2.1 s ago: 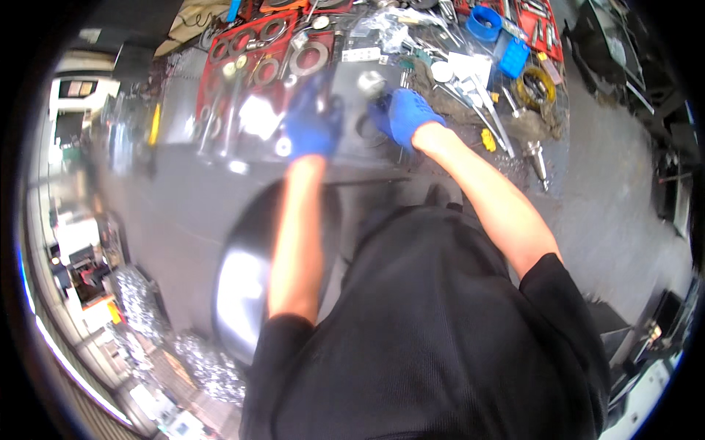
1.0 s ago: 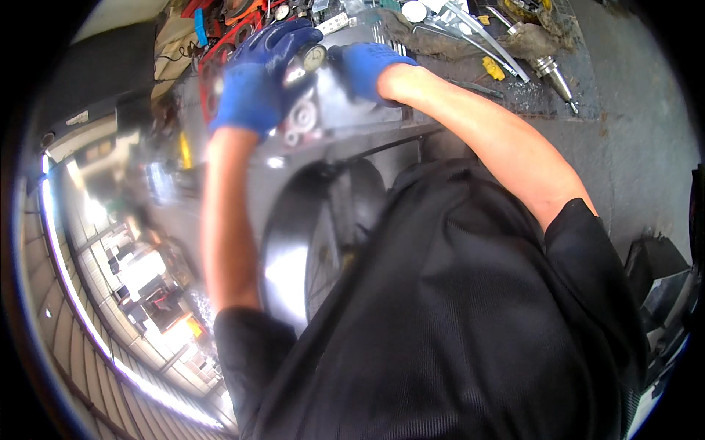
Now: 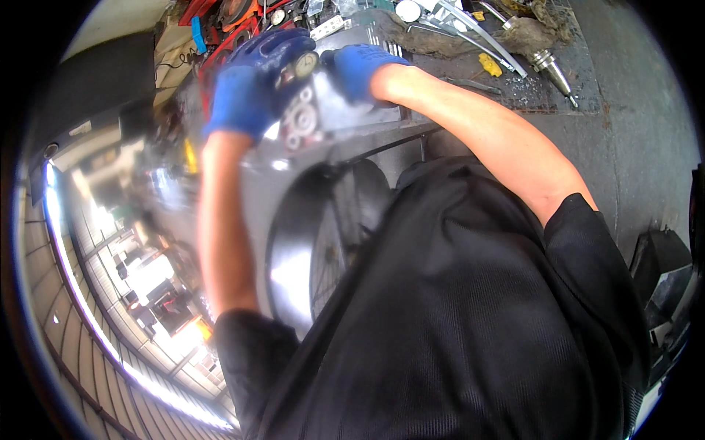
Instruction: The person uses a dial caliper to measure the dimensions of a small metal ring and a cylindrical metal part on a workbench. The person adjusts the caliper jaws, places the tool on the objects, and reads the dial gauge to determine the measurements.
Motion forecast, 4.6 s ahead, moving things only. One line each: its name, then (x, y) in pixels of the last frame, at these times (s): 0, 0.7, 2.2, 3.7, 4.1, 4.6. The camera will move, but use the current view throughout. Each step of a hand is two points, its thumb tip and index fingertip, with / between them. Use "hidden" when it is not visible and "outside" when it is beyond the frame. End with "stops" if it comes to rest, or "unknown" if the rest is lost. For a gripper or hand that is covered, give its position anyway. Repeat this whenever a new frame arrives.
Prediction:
dial bore gauge with thin probe: (316, 62) (317, 62) (318, 62) (314, 66) (330, 70) (312, 68)
left hand: (294, 81)/(302, 43) (300, 78)/(309, 38) (277, 84)/(262, 54) (349, 83)/(338, 77) stops

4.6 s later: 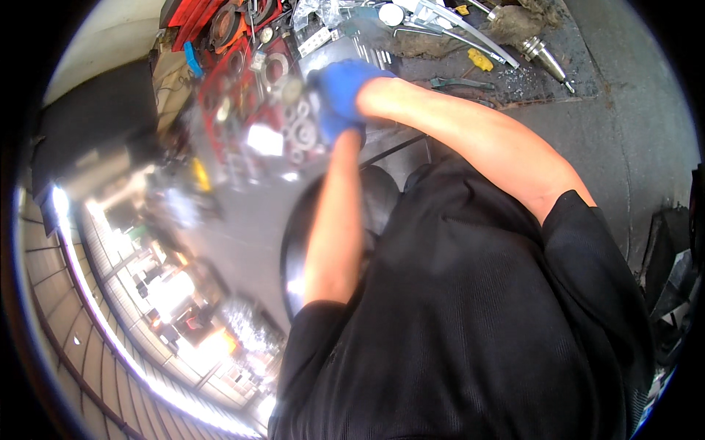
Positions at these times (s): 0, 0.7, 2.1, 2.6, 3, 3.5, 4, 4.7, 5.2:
dial bore gauge with thin probe: (303, 86) (306, 86) (317, 79) (330, 74) (340, 64) (338, 70) (323, 63) (318, 67) (316, 71)
left hand: (343, 96)/(332, 89) (342, 96)/(333, 88) (362, 90)/(347, 88) (364, 104)/(344, 90) (368, 104)/(345, 90) (368, 105)/(343, 89) (364, 105)/(340, 88) stops
right hand: (327, 94)/(318, 87) (329, 98)/(323, 87) (329, 95)/(332, 85) (326, 103)/(328, 87) (328, 92)/(329, 82) (320, 98)/(336, 84) (317, 98)/(325, 77) (312, 100)/(321, 78) (309, 101)/(317, 81)

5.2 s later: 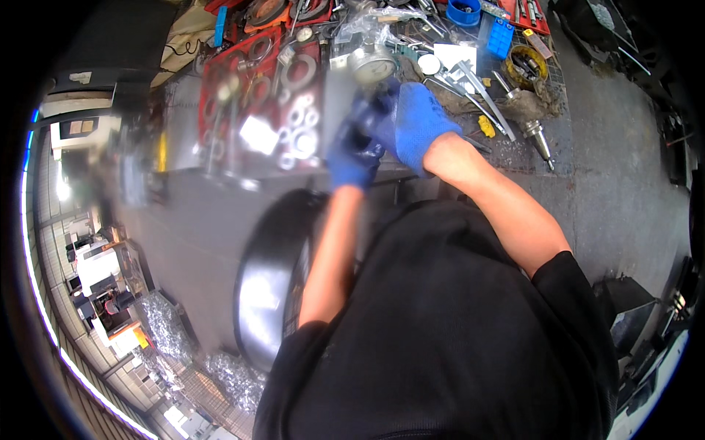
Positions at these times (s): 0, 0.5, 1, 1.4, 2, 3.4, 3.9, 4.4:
dial bore gauge with thin probe: (373, 86) (375, 85) (376, 86) (375, 88) (375, 88) (400, 83) (409, 94) (403, 93)
dark cylindrical metal part: (361, 132) (362, 132) (362, 132) (362, 132) (363, 134) (380, 130) stops
left hand: (382, 135)/(364, 109) (384, 139)/(366, 111) (382, 139)/(365, 111) (382, 138)/(364, 110) (384, 138)/(366, 111) (397, 137)/(378, 116) (399, 138)/(382, 121) (400, 135)/(384, 121)
right hand: (359, 109)/(366, 95) (359, 109)/(366, 94) (360, 109)/(366, 94) (361, 110)/(366, 96) (361, 110)/(367, 95) (378, 104)/(384, 95) (386, 113)/(385, 104) (379, 113)/(381, 103)

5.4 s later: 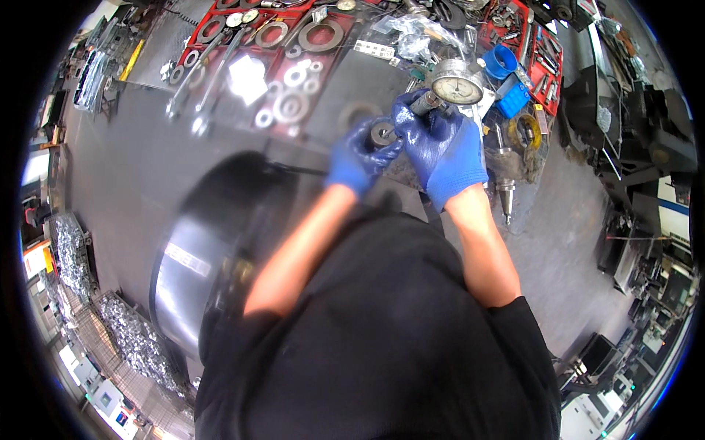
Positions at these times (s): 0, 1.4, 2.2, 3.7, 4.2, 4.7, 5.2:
dial bore gauge with thin probe: (427, 102) (432, 100) (434, 101) (531, 222) (523, 200) (519, 198) (520, 193)
dark cylindrical metal part: (382, 133) (384, 134) (386, 136) (343, 126) (333, 130) (334, 156) (332, 152)
left hand: (400, 143)/(387, 122) (401, 145)/(386, 121) (401, 146)/(391, 125) (358, 129)/(352, 113) (340, 132)/(333, 118) (349, 156)/(342, 140) (348, 150)/(342, 137)
right hand: (400, 115)/(403, 105) (399, 112)/(403, 104) (406, 114)/(405, 106) (520, 227)/(523, 226) (518, 208)/(520, 211) (516, 206)/(520, 209) (507, 185)/(513, 181)

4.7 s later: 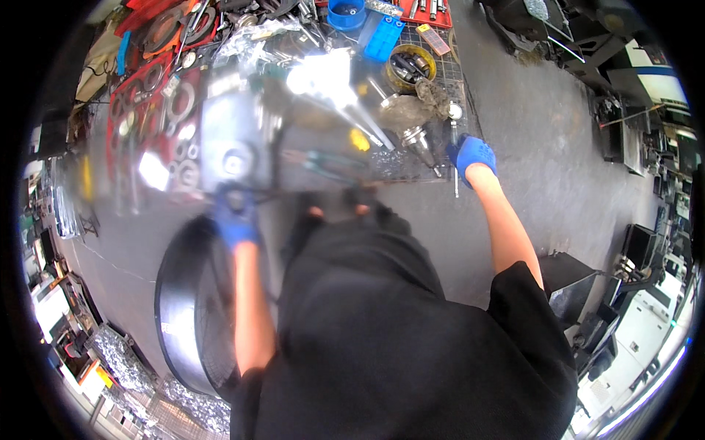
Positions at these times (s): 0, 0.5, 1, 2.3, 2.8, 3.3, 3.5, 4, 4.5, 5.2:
dial bore gauge with white face and wider measuring head: (334, 102) (334, 102) (334, 102) (334, 102) (341, 71) (336, 74) (333, 84) (343, 103) (329, 102) (353, 115)
left hand: (247, 192)/(234, 183) (244, 188)/(234, 180) (243, 192)/(232, 180) (249, 193)/(234, 177) (251, 194)/(235, 177) (250, 193)/(236, 177) (245, 192)/(234, 177) (247, 176)/(238, 163) stops
right hand: (453, 146)/(463, 147) (412, 136)/(421, 126) (356, 172)/(365, 159) (344, 105)/(353, 95) (345, 94)/(354, 90) (326, 94)/(326, 84) (321, 101)/(323, 91) (332, 116)/(336, 98) (325, 123)/(331, 103) (332, 131)/(340, 113)

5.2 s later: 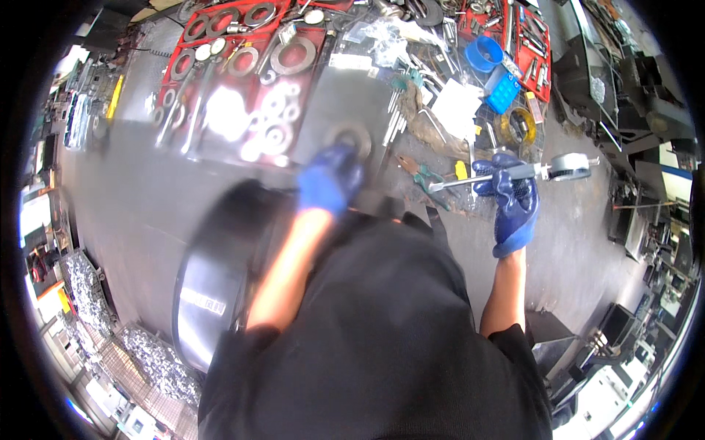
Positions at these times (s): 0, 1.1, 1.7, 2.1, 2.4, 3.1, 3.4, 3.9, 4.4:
dark cylindrical metal part: hidden (362, 184) (369, 180) (364, 178) (355, 167) hidden hidden hidden hidden
dial bore gauge with white face and wider measuring head: (525, 172) (495, 156) (494, 155) (505, 160) (508, 168) (520, 175) (526, 184) (531, 228) (547, 258)
left hand: (356, 166)/(351, 149) (370, 185)/(369, 173) (375, 189)/(372, 171) (372, 184)/(368, 167) (365, 172)/(359, 153) (345, 164)/(330, 130) (351, 158)/(339, 122) (387, 124)/(378, 105) (406, 98)/(392, 68)
right hand: (500, 172)/(499, 157) (471, 161)/(471, 146) (470, 159)/(472, 143) (481, 161)/(485, 146) (486, 168)/(488, 151) (497, 172)/(499, 159) (504, 180)/(507, 166) (513, 221)/(516, 211) (533, 249)/(538, 240)

